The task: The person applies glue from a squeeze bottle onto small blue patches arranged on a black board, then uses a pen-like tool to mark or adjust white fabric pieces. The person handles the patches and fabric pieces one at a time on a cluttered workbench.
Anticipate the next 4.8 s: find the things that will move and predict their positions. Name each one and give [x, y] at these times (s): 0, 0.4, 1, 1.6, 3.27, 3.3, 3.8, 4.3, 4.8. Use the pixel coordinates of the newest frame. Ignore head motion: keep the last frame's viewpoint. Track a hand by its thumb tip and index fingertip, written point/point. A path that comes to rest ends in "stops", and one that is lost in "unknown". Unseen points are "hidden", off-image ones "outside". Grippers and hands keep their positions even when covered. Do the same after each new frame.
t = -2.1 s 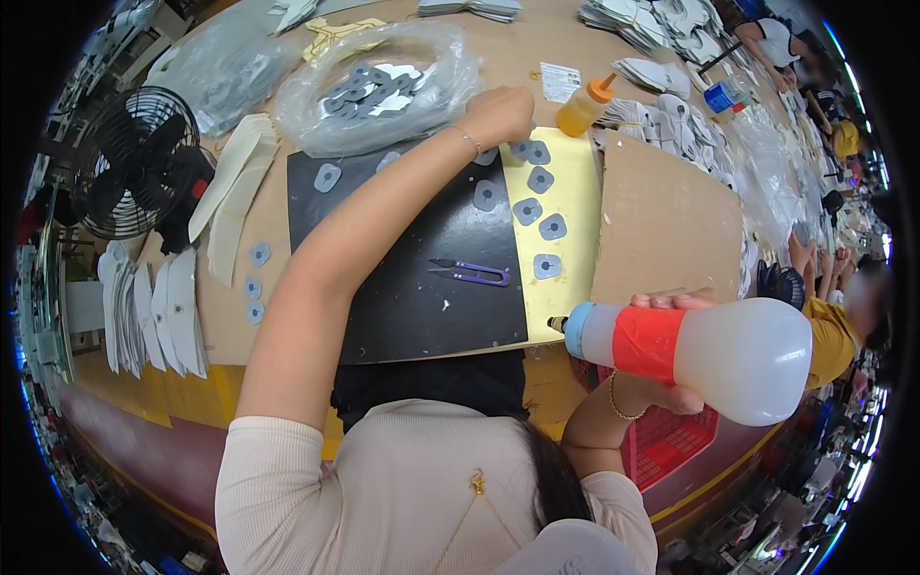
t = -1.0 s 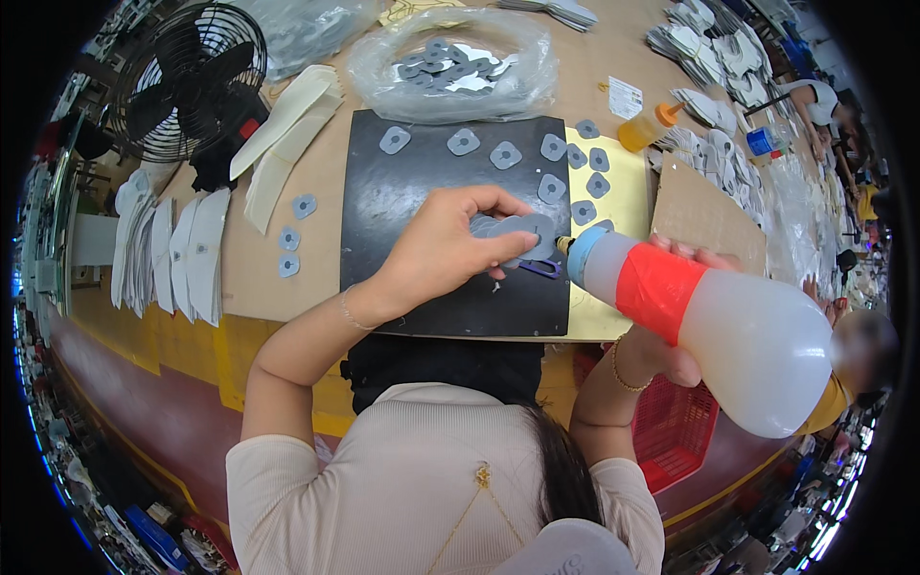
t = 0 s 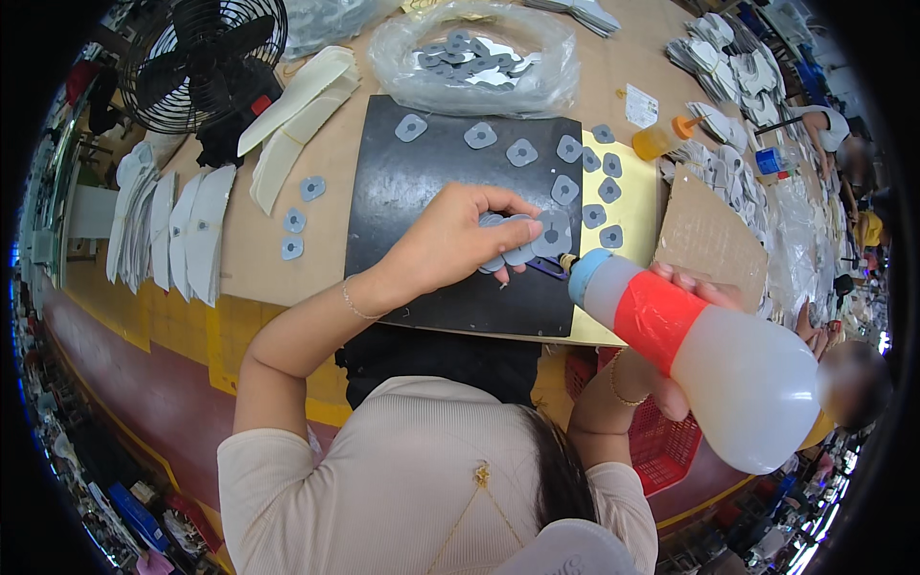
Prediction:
glue squeeze bottle with red band: [700, 349] [687, 334] [693, 353] [686, 376] [703, 350] [702, 349] [710, 366] [672, 373] [656, 393]
stack of blue patches: [503, 244] [508, 244] [515, 250] [533, 256] [509, 249] [507, 249] [504, 235] stops
small blue patch: [551, 234] [556, 229] [565, 226] [579, 229] [576, 239] stops
small blue patch: hidden hidden hidden hidden [550, 273] [548, 272] [551, 257] [554, 249] [561, 240]
left hand: [542, 231]/[538, 227] [546, 224]/[541, 230] [548, 220]/[548, 228] [562, 227]/[557, 238] [539, 273]/[552, 237] [539, 271]/[552, 234] [538, 256]/[549, 209] [544, 245]/[553, 197] [545, 242]/[541, 182]
right hand: [664, 437]/[714, 272] [629, 417]/[691, 267] [638, 449]/[710, 295] [644, 451]/[697, 314] [647, 438]/[721, 293] [646, 440]/[720, 293] [664, 467]/[729, 303] [617, 456]/[674, 303] [590, 463]/[692, 337]

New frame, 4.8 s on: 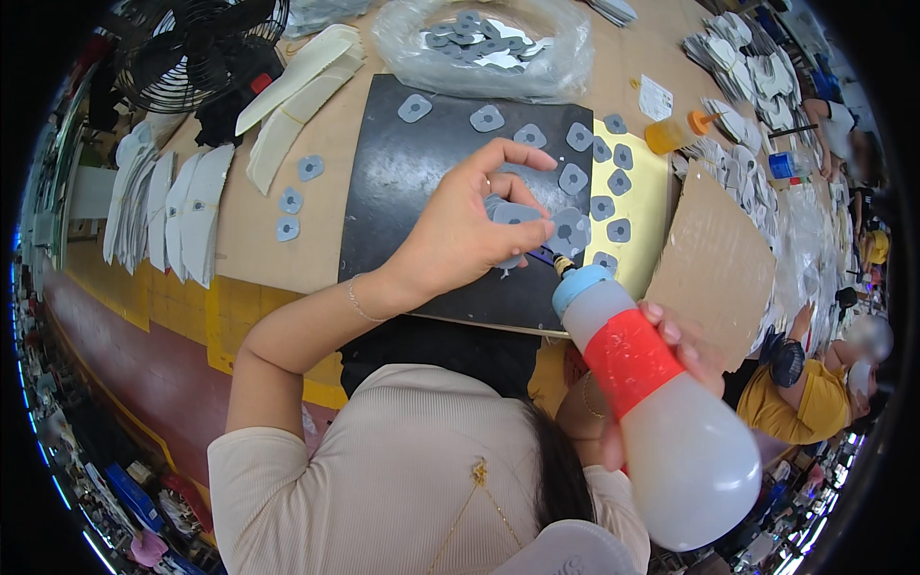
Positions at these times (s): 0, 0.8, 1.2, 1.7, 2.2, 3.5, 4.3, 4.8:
glue squeeze bottle with red band: [658, 402] [700, 435] [700, 446] [726, 390] [704, 380] [705, 396] [724, 416] [728, 433]
stack of blue patches: [510, 218] [609, 195] [584, 211] [542, 236] [531, 246] [516, 245] [556, 263] hidden
small blue patch: [566, 231] [633, 217] [636, 199] stops
small blue patch: hidden hidden hidden [590, 227] [577, 235] [577, 238] [608, 269] [610, 264]
left hand: [550, 234]/[547, 170] [624, 208]/[623, 200] [644, 181]/[640, 171] [592, 232]/[589, 210] [580, 245]/[571, 228] [568, 240]/[565, 233] [596, 269]/[584, 269] [617, 270]/[605, 260]
right hand: [585, 470]/[700, 346] [657, 504]/[724, 395] [652, 505]/[723, 408] [678, 468]/[750, 352] [627, 463]/[732, 325] [644, 501]/[738, 353] [692, 497]/[748, 381] [695, 506]/[753, 401]

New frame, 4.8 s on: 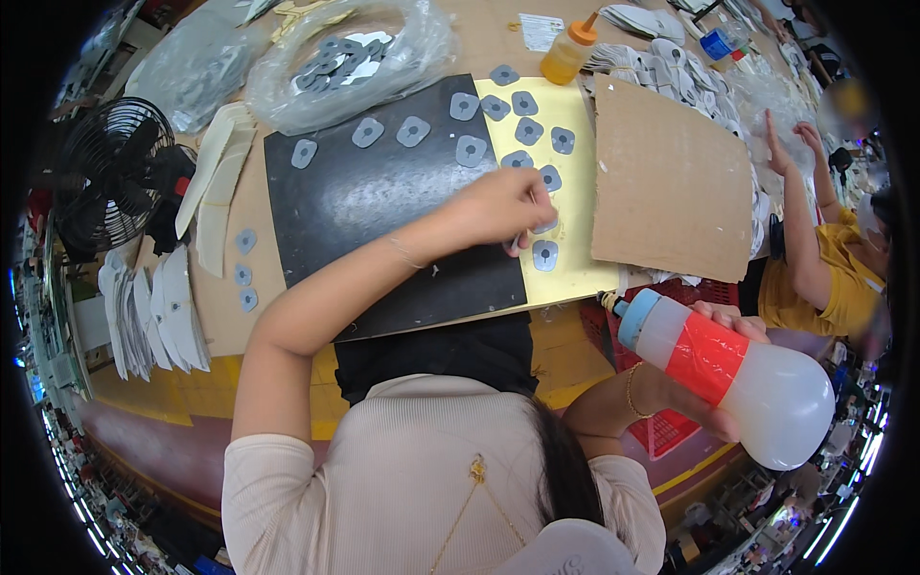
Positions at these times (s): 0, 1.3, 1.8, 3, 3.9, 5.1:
glue squeeze bottle with red band: [729, 371] [644, 342] [626, 356] [656, 339] [658, 310] [710, 351]
stack of blue patches: hidden [411, 233] [406, 229] [408, 250] [374, 270] hidden
small blue patch: hidden [456, 239] [449, 229] [455, 231] [414, 247] [501, 52]
small blue patch: hidden hidden hidden [425, 308] [367, 326] [367, 326]
left hand: [552, 224]/[540, 217] [450, 241]/[450, 194] [447, 233]/[442, 182] [450, 239]/[449, 175] [409, 247]/[419, 214] [501, 44]/[482, 14]
right hand: [708, 467]/[752, 323] [609, 454]/[648, 261] [585, 457]/[629, 275] [639, 475]/[689, 263] [659, 445]/[671, 230] [677, 426]/[730, 296]

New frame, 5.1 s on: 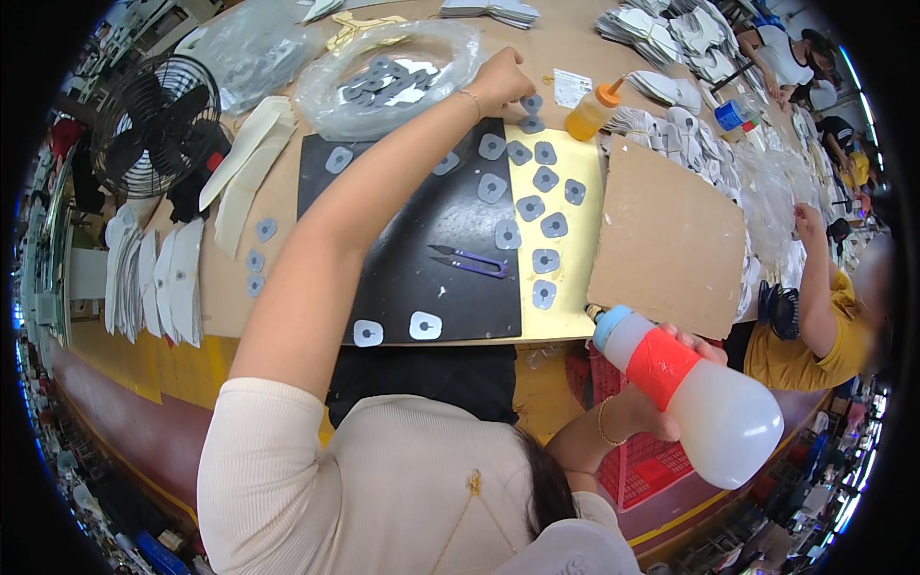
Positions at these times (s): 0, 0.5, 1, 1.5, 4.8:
glue squeeze bottle with red band: [687, 388] [698, 401] [671, 402] [670, 381] hidden
stack of blue patches: hidden [450, 89] [291, 294] hidden [287, 407]
left hand: [532, 94]/[519, 63] [513, 40]/[507, 42] [311, 249]/[326, 248] [313, 324]/[304, 314] [264, 370]/[272, 378]
right hand: [652, 454]/[710, 341] [684, 485]/[725, 356] [672, 481]/[710, 339] [683, 444]/[692, 318] [418, 355]/[380, 313]

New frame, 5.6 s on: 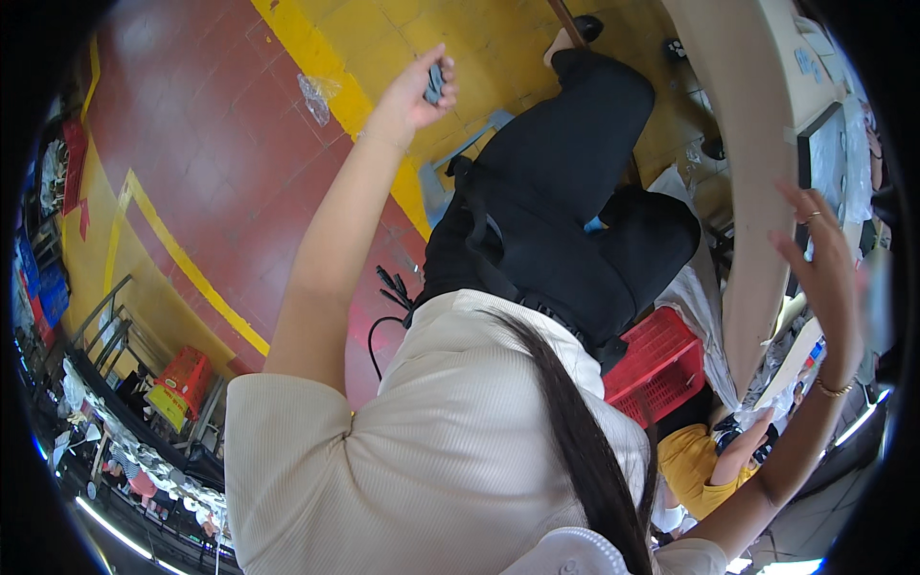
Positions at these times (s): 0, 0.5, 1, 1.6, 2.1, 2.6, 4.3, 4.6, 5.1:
stack of blue patches: [433, 83] hidden hidden hidden hidden hidden hidden hidden [612, 161]
small blue patch: hidden hidden hidden hidden hidden hidden hidden [592, 74] [620, 151]
left hand: [441, 46]/[445, 63] [551, 71]/[534, 90] [464, 130]/[461, 147] [414, 270]/[428, 283] [459, 90]/[466, 97] [461, 85]/[468, 91] [463, 151]/[461, 165] [485, 103]/[473, 121] [632, 167]/[624, 173]
right hand: [778, 230]/[781, 185] [670, 154]/[666, 134] [586, 103]/[586, 107] [652, 95]/[661, 94] [677, 109]/[685, 107] [686, 110]/[695, 111] [638, 104]/[644, 99] [588, 74]/[593, 61] [630, 147]/[625, 139]

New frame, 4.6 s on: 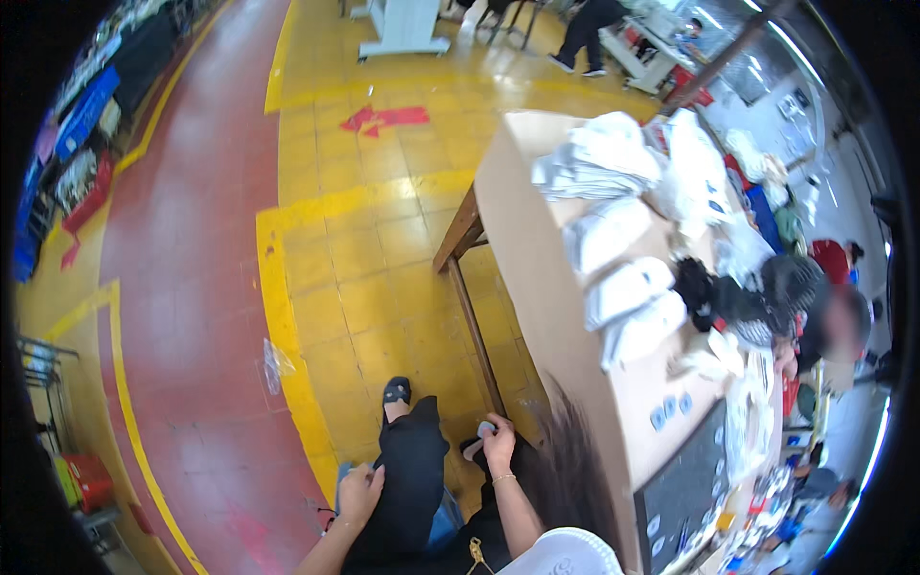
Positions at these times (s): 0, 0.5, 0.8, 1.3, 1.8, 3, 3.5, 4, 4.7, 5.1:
glue squeeze bottle with red band: hidden [744, 516] [744, 516] [744, 516] [744, 516] [744, 516] [749, 505] [741, 529] outside outside
stack of blue patches: hidden [464, 533] hidden hidden hidden [632, 538] [687, 497] [685, 497] [665, 534] [667, 541]
small blue patch: [486, 428] [474, 524] [468, 500] hidden hidden [639, 544] [695, 505] [691, 505] [669, 547] [671, 555]
left hand: [383, 469]/[373, 478] [479, 538]/[475, 537] [474, 502]/[464, 511] [506, 510]/[491, 517] [533, 543]/[516, 534] [647, 543]/[643, 535] [698, 502]/[694, 494] [694, 508]/[691, 501] [673, 548]/[662, 548] [673, 556]/[664, 556]
right hand: [483, 429]/[490, 416] [484, 519]/[483, 512] [416, 531]/[420, 507] [490, 458]/[501, 432] [509, 461]/[530, 440] [726, 533]/[735, 523] [763, 502]/[766, 495] unknown

